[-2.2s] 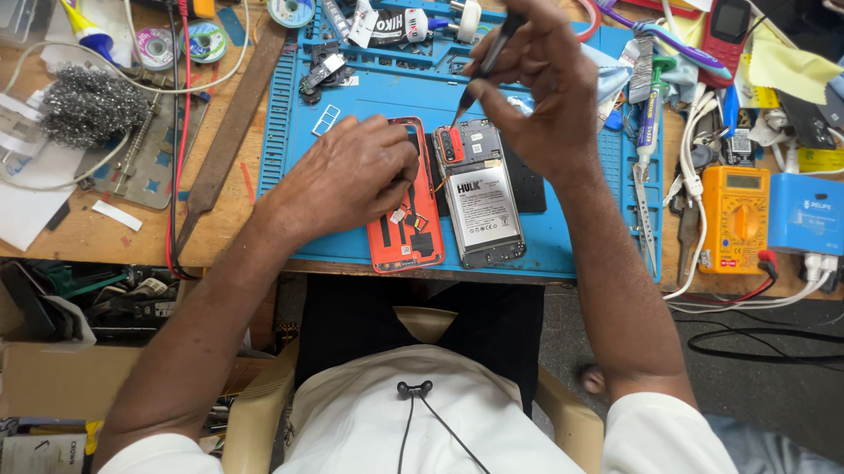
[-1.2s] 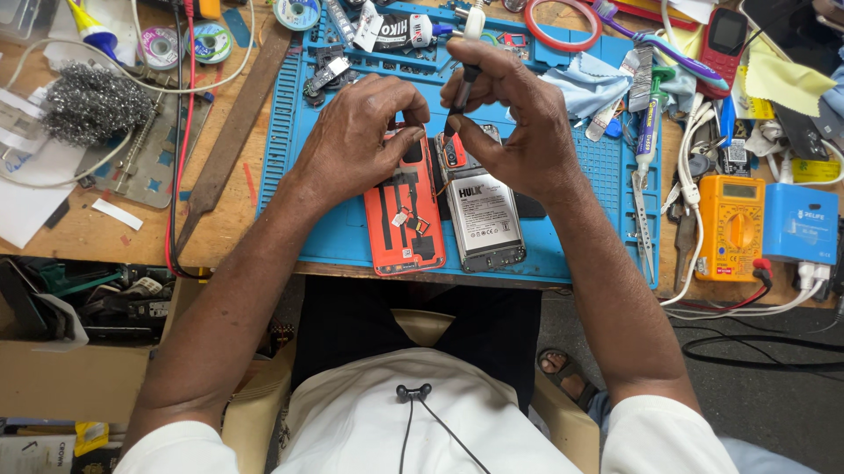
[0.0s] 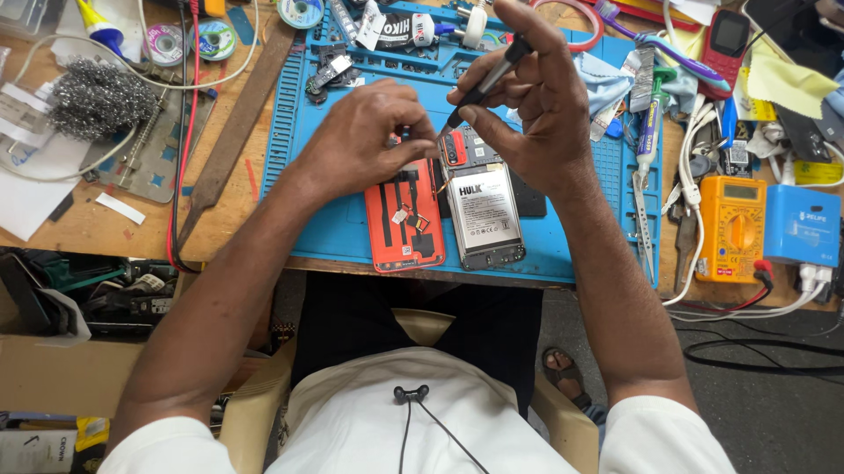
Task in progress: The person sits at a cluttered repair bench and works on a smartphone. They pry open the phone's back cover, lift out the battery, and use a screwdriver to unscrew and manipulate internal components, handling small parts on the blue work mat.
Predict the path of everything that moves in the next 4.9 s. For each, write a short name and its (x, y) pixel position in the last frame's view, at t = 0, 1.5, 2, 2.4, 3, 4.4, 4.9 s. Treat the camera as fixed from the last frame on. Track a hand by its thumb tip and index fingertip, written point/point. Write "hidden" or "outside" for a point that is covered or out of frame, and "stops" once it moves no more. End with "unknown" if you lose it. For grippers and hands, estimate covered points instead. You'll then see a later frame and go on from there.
black precision screwdriver: (483, 84) (470, 117) (461, 123) (477, 110) (514, 65) (482, 82) (504, 72)
left hand: (433, 157)/(420, 144) (439, 151)/(462, 107) (460, 165)/(464, 95) (440, 148)/(439, 116) (449, 173)/(441, 122) (462, 118)/(478, 70) (449, 105)/(462, 79)
right hand: (458, 114)/(501, 21) (443, 155)/(454, 79) (458, 161)/(448, 75) (468, 136)/(474, 57) (496, 80)/(531, 7) (470, 109)/(482, 30) (484, 98)/(533, 1)

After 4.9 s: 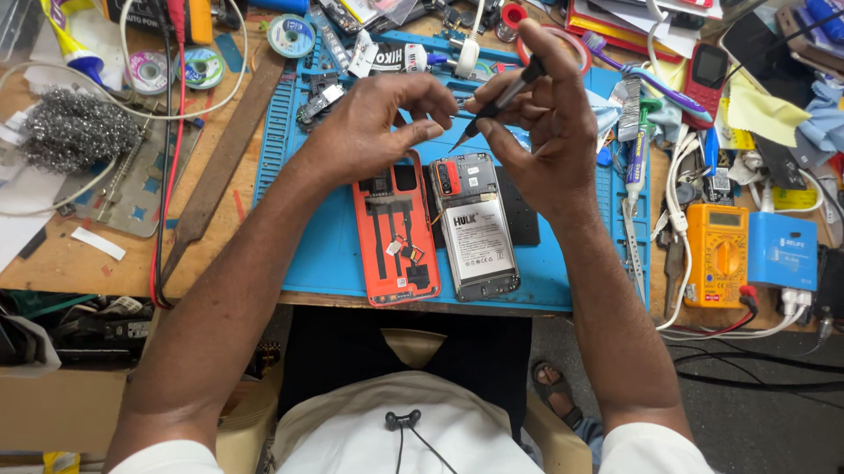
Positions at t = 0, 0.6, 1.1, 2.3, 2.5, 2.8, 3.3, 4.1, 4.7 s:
black precision screwdriver: (496, 104) (486, 114) (484, 124) (553, 187) (558, 207) hidden hidden (580, 253) (580, 253)
left hand: (441, 132)/(453, 107) (443, 150)/(450, 140) (467, 150)/(480, 81) (440, 162)/(440, 143) (456, 134)/(453, 114) unknown
right hand: (476, 127)/(524, 38) (472, 131)/(493, 57) (473, 144)/(482, 62) (536, 174)/(536, 134) (539, 187)/(539, 157) (537, 209)/(544, 185) (685, 229)/(739, 205) outside outside

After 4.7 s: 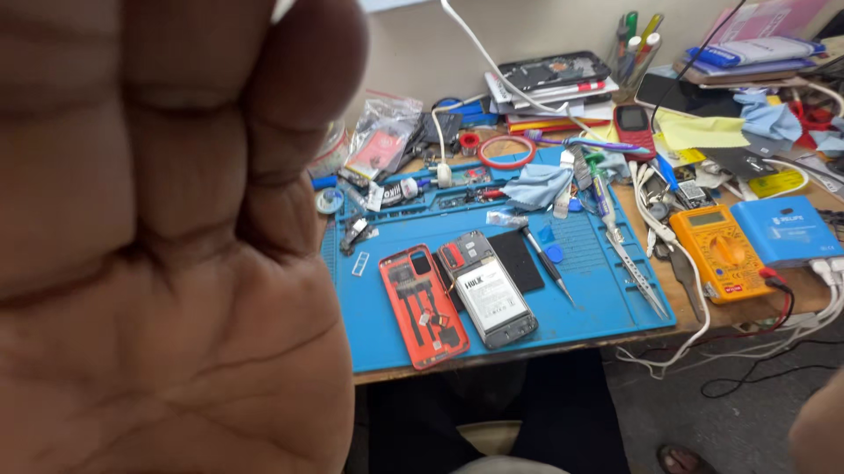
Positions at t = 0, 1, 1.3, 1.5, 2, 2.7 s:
left hand: (170, 335)/outside (493, 300)/(454, 249) (498, 306)/(456, 249) stops
right hand: (760, 176)/(814, 121) (508, 266)/(489, 251) (515, 265)/(494, 252) (515, 261)/(491, 247) (494, 265)/(474, 236) (499, 264)/(476, 232)

